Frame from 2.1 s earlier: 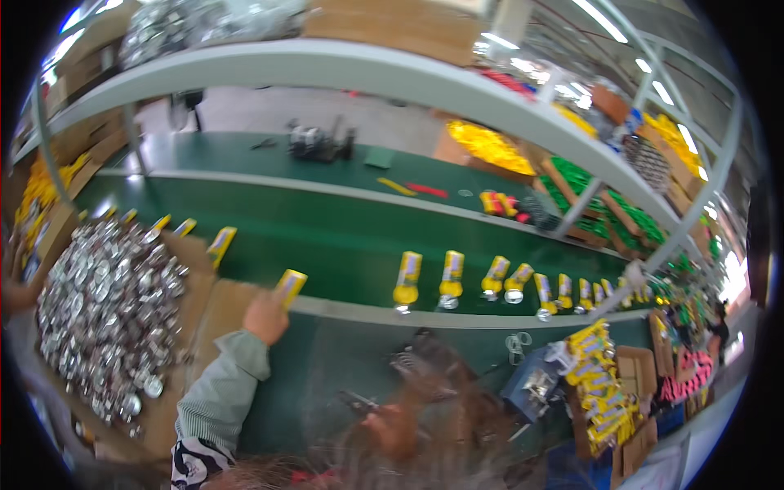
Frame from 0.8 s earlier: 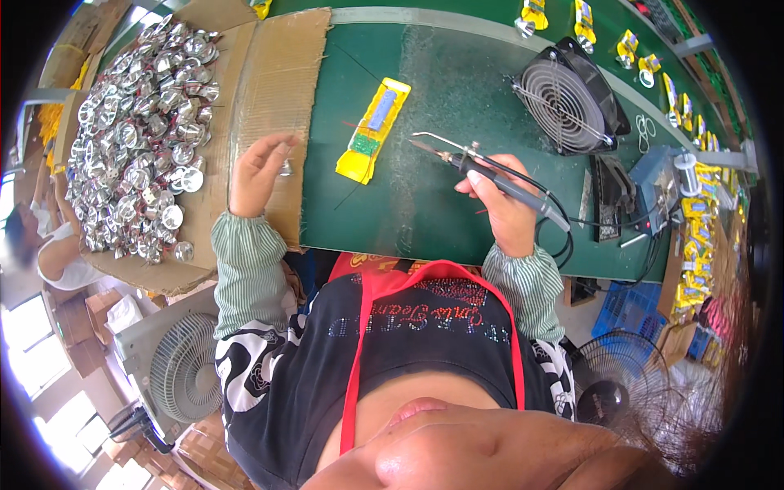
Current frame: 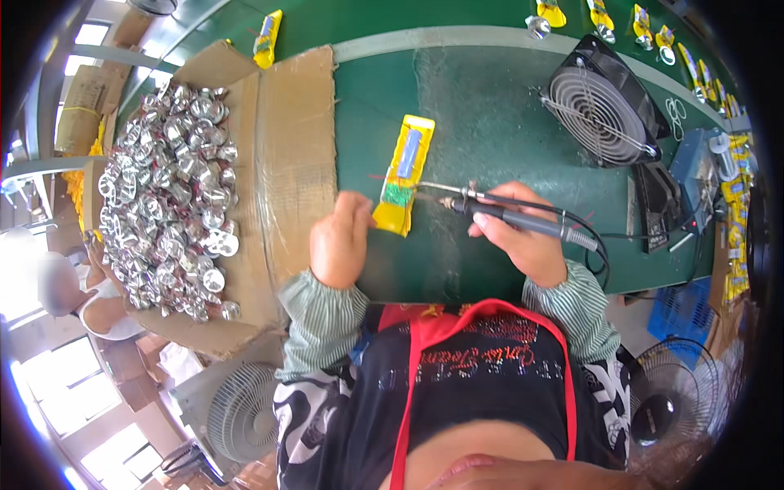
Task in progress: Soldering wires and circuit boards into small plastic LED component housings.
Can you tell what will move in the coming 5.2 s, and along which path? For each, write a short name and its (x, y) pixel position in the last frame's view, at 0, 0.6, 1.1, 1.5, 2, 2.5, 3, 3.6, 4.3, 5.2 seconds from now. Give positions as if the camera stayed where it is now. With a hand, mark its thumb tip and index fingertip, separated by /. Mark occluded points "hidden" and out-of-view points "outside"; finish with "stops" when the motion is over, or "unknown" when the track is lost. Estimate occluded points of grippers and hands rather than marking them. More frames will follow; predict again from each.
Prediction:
grey soldering iron: (508, 216) (491, 203) (484, 207) (500, 202) (501, 210) (495, 213) (486, 212) (512, 205) (533, 199) (545, 182)
yellow housing with circuit board: (404, 174) (404, 174) (404, 174) (404, 174) (396, 173) (398, 169) (398, 169) (398, 169) (393, 165) outside
yellow housing with circuit board: (267, 39) (267, 39) (267, 39) (267, 39) (267, 39) (267, 39) (267, 39) (267, 39) (267, 39) (287, 19)
left hand: (359, 208)/(356, 196) (377, 204)/(371, 202) (371, 208)/(364, 206) (377, 206)/(372, 205) (378, 237)/(372, 219) (380, 211)/(376, 207) (381, 213)/(377, 210) (382, 211)/(376, 209) (396, 226)/(374, 196) (294, 36)/(268, 17)
right hand: (479, 219)/(481, 205) (455, 205)/(454, 190) (443, 209)/(443, 198) (471, 206)/(472, 193) (476, 212)/(478, 199) (467, 218)/(468, 202) (456, 219)/(457, 207) (491, 209)/(492, 196) (515, 200)/(519, 188) (527, 187)/(532, 176)

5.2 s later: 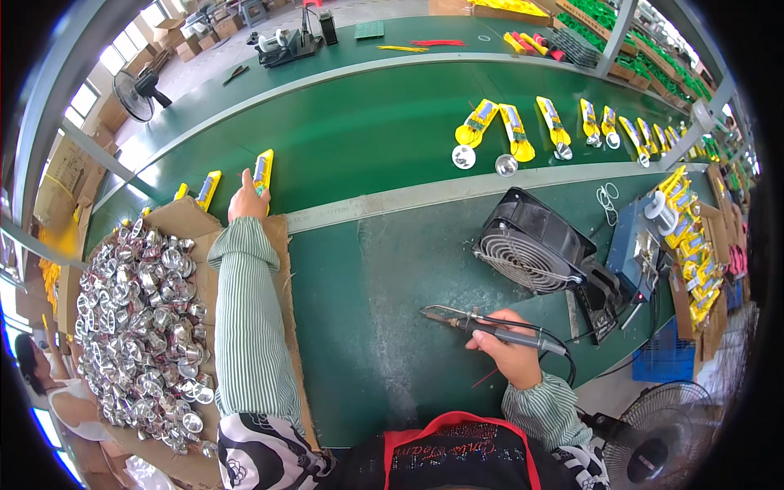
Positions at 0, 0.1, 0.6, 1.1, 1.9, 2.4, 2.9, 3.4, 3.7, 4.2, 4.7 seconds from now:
grey soldering iron: (496, 331) (499, 335) (512, 342) (504, 359) (499, 353) (496, 358) (490, 370) (455, 382) (450, 382) (450, 380) (443, 377)
yellow housing with circuit board: (262, 174) (271, 165) (361, 310) (372, 348) stops
silver LED reflector with wires: hidden hidden hidden hidden hidden (262, 368) (240, 375) hidden hidden hidden hidden
left hand: (268, 191)/(245, 167) (274, 189)/(251, 164) (360, 338)/(342, 301) (209, 359)/(202, 354) (258, 374)/(261, 362) (236, 372)/(216, 356) (228, 360)/(223, 355) (341, 379)/(339, 377) (347, 381)/(343, 380) stops
right hand: (480, 339)/(484, 328) (478, 340)/(482, 328) (492, 345)/(496, 334) (484, 361)/(487, 349) (481, 357)/(485, 344) (476, 361)/(479, 347) (467, 374)/(471, 360) (435, 389)/(434, 376) (428, 389)/(430, 376) (425, 387)/(426, 374) (416, 385)/(417, 374)

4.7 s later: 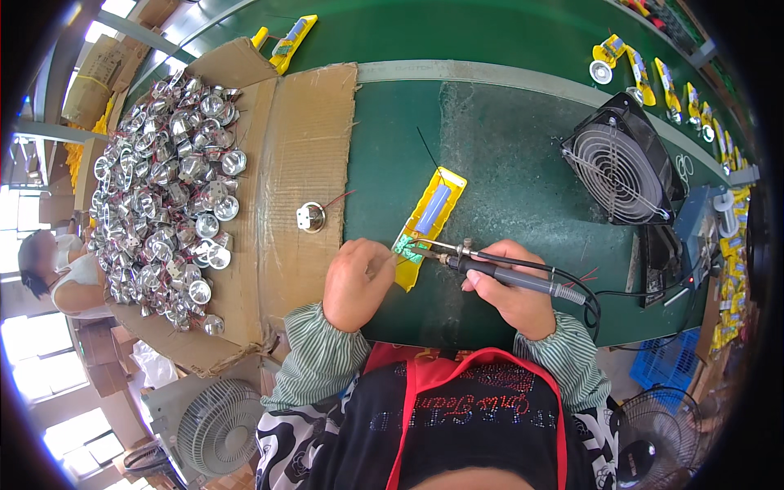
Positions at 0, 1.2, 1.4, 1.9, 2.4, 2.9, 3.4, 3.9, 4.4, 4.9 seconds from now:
grey soldering iron: (505, 274) (508, 281) (512, 280) (548, 277) (586, 280) (590, 287) (565, 298) (539, 311) (527, 306) (534, 309)
yellow housing with circuit board: (428, 227) (428, 227) (428, 227) (428, 227) (433, 230) (425, 244) (425, 256) stops
silver LED reflector with wires: hidden hidden hidden hidden (379, 281) (487, 218) (494, 246) stops
left hand: (390, 263)/(386, 261) (394, 264)/(387, 262) (395, 264)/(389, 261) (387, 257)/(388, 246) (419, 229)/(449, 222) (412, 259)/(403, 229) (421, 258)/(420, 251) (424, 269)/(421, 263) stops
right hand: (473, 277)/(476, 264) (478, 283)/(480, 270) (482, 282)/(485, 269) (525, 277)/(529, 264) (571, 275)/(576, 264) (566, 280)/(570, 267) (544, 297)/(549, 281) (515, 310)/(520, 298) (505, 305)/(508, 294) (508, 308)/(513, 297)

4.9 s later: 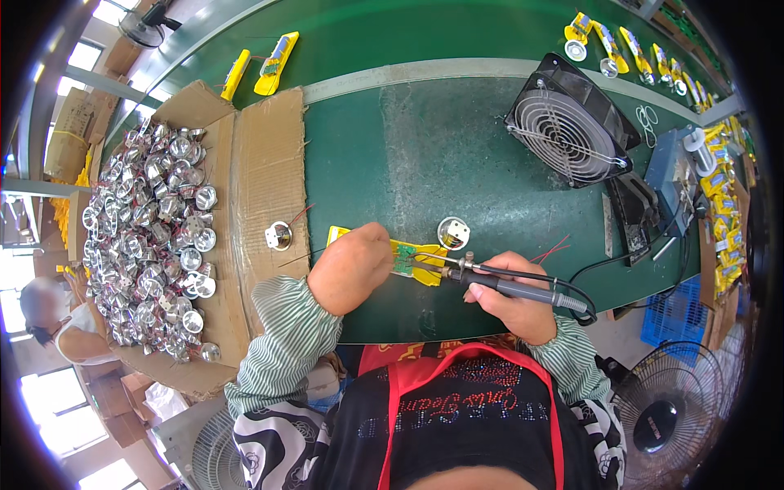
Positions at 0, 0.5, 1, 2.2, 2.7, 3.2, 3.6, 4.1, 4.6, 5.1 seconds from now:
grey soldering iron: (502, 287) (508, 283) (501, 287) (538, 262) (554, 251) (564, 239) (553, 224) (552, 236) (562, 265) (534, 288)
yellow housing with circuit board: (392, 256) (392, 256) (392, 256) (392, 256) (390, 246) (467, 29) (496, 22) stops
yellow housing with circuit board: (277, 62) (277, 62) (277, 62) (277, 62) (277, 62) (277, 62) (277, 62) (334, 54) (407, 224) (392, 232)
silver LED reflector with wires: (453, 233) (453, 233) (453, 233) (453, 233) (460, 228) (505, 28) (530, 12) stops
silver LED reflector with wires: (278, 235) (278, 235) (278, 235) (278, 235) (278, 235) (278, 235) (278, 235) (278, 235) (278, 235) (302, 252)
left hand: (388, 267)/(385, 264) (388, 266)/(384, 261) (387, 269)/(385, 265) (367, 260)/(367, 254) (343, 252)/(343, 219) (424, 58)/(401, 50) (374, 29)/(361, 9) (329, 79)/(314, 47) (385, 263)/(375, 216) (290, 221)/(282, 222)
right hand: (475, 289)/(479, 278) (480, 286)/(483, 274) (472, 290)/(473, 278) (509, 263)/(505, 253) (526, 248)/(522, 237) (533, 234)/(535, 222) (534, 222)/(537, 215) (534, 240)/(538, 227) (539, 263)/(543, 248) (509, 290)/(506, 279)

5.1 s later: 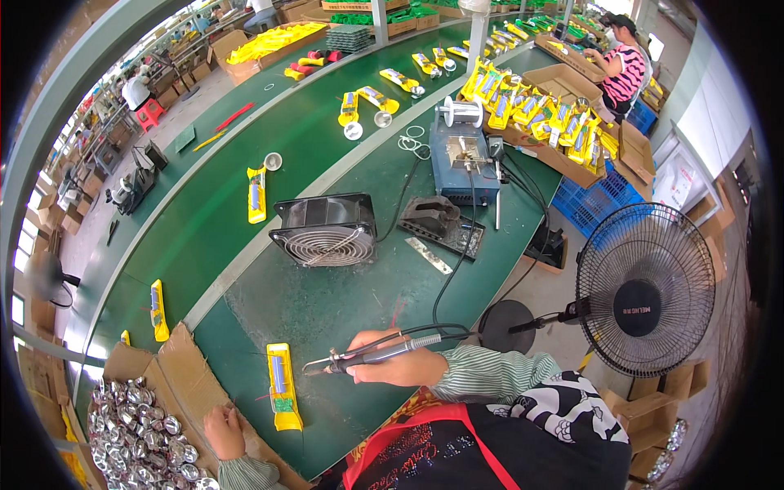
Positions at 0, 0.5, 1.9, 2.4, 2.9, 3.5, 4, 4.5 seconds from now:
grey soldering iron: (374, 355) (359, 358) (344, 369) (335, 371) (330, 374) (354, 345) (371, 326) (368, 333)
silver LED reflector with wires: (244, 427) (264, 431) (280, 436) (280, 431) (281, 432) (285, 439) (295, 441) (341, 394)
left hand: (232, 415)/(227, 418) (271, 419)/(268, 419) (288, 423)/(285, 427) (287, 416)/(282, 416) (288, 418)/(283, 419) (268, 418)/(264, 410) (273, 388)/(287, 371) (289, 414)/(270, 399)
right hand: (353, 371)/(349, 365) (345, 378)/(341, 367) (329, 384)/(325, 374) (321, 387)/(317, 378) (317, 390)/(314, 382) (333, 363)/(329, 353) (347, 339)/(346, 331) (351, 348)/(348, 337)

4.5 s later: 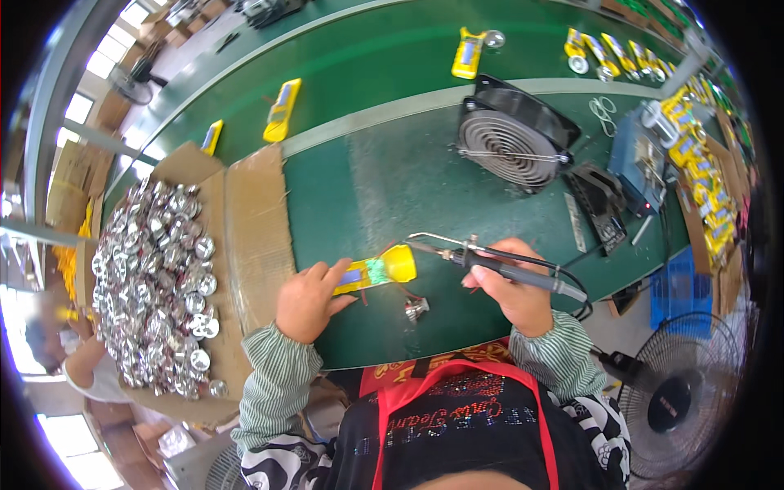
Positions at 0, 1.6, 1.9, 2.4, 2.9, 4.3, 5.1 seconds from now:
grey soldering iron: (505, 269) (459, 283) (472, 277) (479, 278) (485, 274) (472, 277) (484, 278)
left hand: (347, 298)/(336, 272) (361, 286)/(359, 281) (361, 286)/(359, 281) (360, 287)/(357, 278) (359, 296)/(358, 281) (364, 286)/(363, 281) (349, 287)/(347, 282)
right hand: (477, 274)/(480, 260) (433, 289)/(435, 279) (450, 283)/(452, 269) (454, 283)/(455, 271) (457, 281)/(459, 267) (446, 283)/(447, 272) (458, 282)/(459, 268)

